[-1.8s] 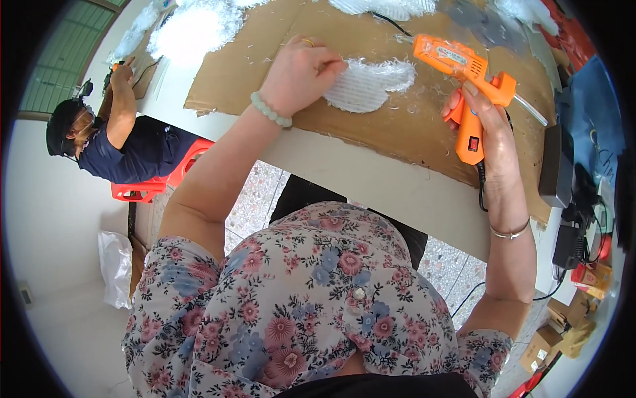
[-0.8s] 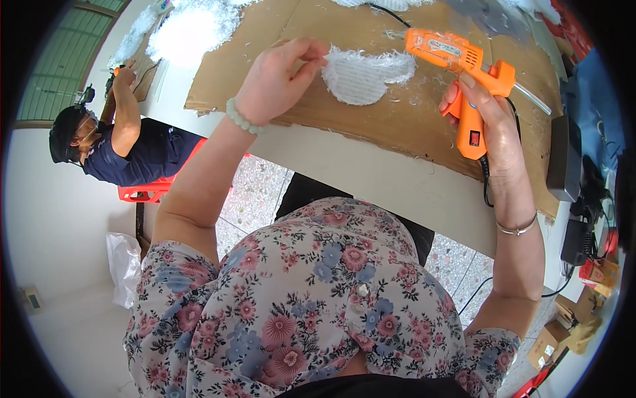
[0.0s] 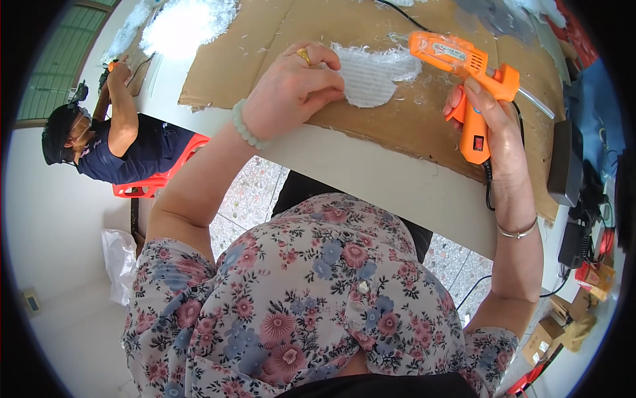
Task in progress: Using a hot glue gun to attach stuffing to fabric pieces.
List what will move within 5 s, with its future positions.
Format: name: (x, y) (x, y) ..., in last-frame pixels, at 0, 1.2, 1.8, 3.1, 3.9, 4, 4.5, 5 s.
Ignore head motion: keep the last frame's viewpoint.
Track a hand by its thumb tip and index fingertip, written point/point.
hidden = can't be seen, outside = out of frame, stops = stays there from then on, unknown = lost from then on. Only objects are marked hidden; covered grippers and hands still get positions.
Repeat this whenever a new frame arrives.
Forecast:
orange hot glue gun: (474, 74) (475, 72) (470, 62) (499, 57) (481, 36) (480, 39) (469, 44) (463, 46)
white fluffy wing-shaped fabric piece: (373, 74) (374, 69) (370, 62) (375, 64) (366, 55) (367, 56) (371, 58) (358, 65)
left hand: (336, 96)/(339, 85) (348, 95)/(348, 83) (335, 80)/(344, 70) (353, 79)/(352, 59) (362, 76)/(351, 69) (363, 77)/(351, 71) (356, 74)/(350, 75) (348, 78)/(340, 62)
right hand: (473, 77)/(454, 95) (475, 79)/(455, 96) (470, 70)/(447, 76) (495, 56)/(477, 57) (475, 34)/(460, 51) (474, 39)/(459, 54) (463, 44)/(450, 60) (464, 53)/(445, 63)

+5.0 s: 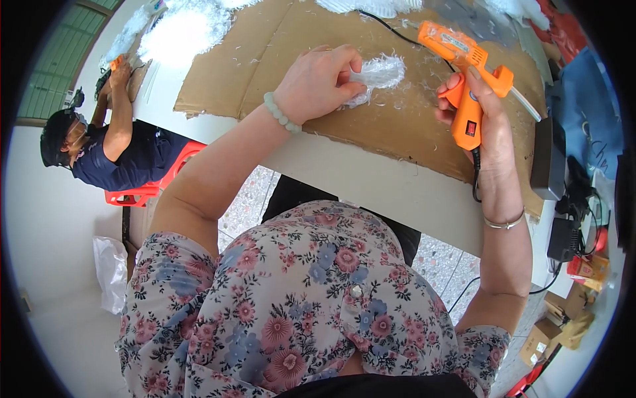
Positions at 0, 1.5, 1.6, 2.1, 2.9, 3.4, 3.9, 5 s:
orange hot glue gun: (469, 67) (441, 63) (441, 64) (435, 64) (494, 56) (510, 53) (495, 50) (527, 52)
white fluffy wing-shaped fabric piece: (371, 77) (375, 78) (375, 78) (375, 82) (373, 76) (373, 76) (360, 84) (454, 94)
left hand: (358, 88)/(352, 71) (239, 24)/(236, 15) (231, 26)/(228, 18) (355, 62)/(352, 61) (354, 37)/(348, 32) (395, 36)/(381, 31) (362, 73)/(355, 54) (476, 86)/(467, 75)
right hand: (470, 73)/(451, 81) (434, 62)/(415, 60) (434, 62)/(415, 61) (432, 66)/(408, 67) (490, 49)/(468, 50) (509, 45)/(492, 44) (497, 40)/(477, 42) (499, 55)/(497, 41)

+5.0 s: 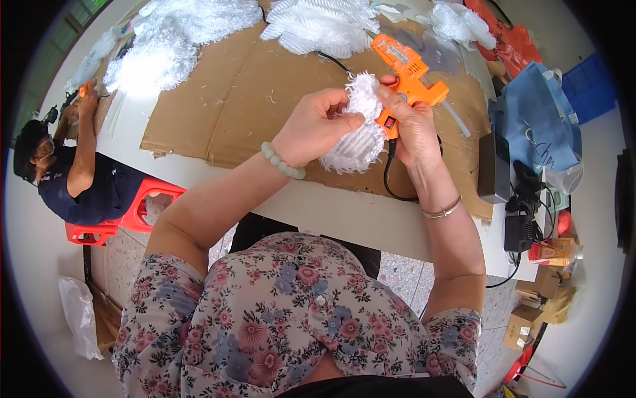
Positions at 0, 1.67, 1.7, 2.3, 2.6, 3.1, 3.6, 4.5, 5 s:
orange hot glue gun: (408, 80) (291, 62) (294, 62) (399, 59) (430, 54) (435, 52) (360, 83) (423, 102) (387, 66)
white ribbed wing-shaped fabric piece: hidden hidden hidden hidden hidden outside (267, 83) (272, 124) (279, 79)
left hand: (363, 120)/(360, 113) (149, 6)/(151, 4) (165, 7)/(166, 4) outside outside outside (279, 51)/(284, 50) (254, 99)/(256, 90) (267, 75)/(270, 66)
right hand: (383, 91)/(384, 79) (278, 75)/(282, 71) (281, 73)/(284, 69) (384, 62)/(378, 62) (418, 54)/(412, 55) (420, 54)/(414, 54) (346, 84)/(345, 81) (410, 101)/(405, 96) (381, 68)/(378, 67)

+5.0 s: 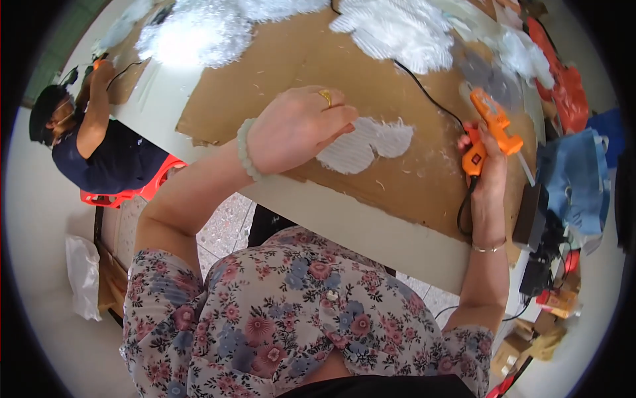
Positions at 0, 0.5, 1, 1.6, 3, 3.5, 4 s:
orange hot glue gun: (491, 127) (480, 128) (452, 102) (430, 105) (524, 138) (554, 138) (555, 139)
white ribbed wing-shaped fabric piece: (364, 142) (384, 135) (378, 131) (359, 133) (328, 123) stops
left hand: (345, 131)/(350, 119) (376, 155)/(389, 149) (370, 155)/(381, 151) (350, 172)/(367, 163) (449, 47)/(451, 47) (492, 51)/(491, 35) (503, 46)/(502, 37)
right hand: (485, 130)/(478, 123) (470, 133)/(459, 122) (439, 103)/(430, 95) (419, 113)/(410, 106) (518, 143)/(510, 134) (549, 140)/(542, 135) (549, 140)/(542, 135)

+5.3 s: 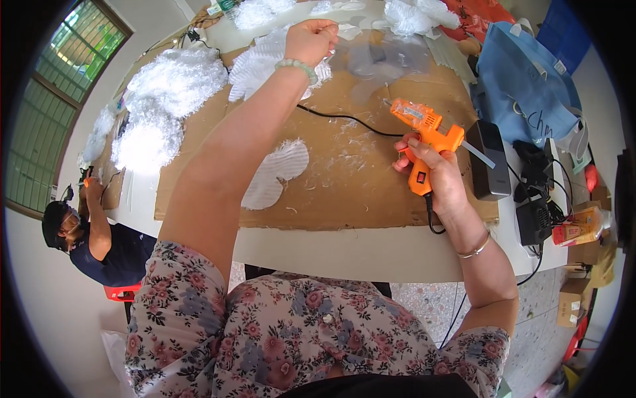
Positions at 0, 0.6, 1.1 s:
orange hot glue gun: (428, 131) (462, 148) (454, 149)
clear plastic cutout sheet: (326, 58) (402, 131) (393, 85)
left hand: (337, 26)/(335, 27) (397, 109)/(392, 110) (349, 51)/(350, 56)
right hand: (415, 141)/(408, 137) (438, 153)/(439, 140) (434, 153)/(433, 147)

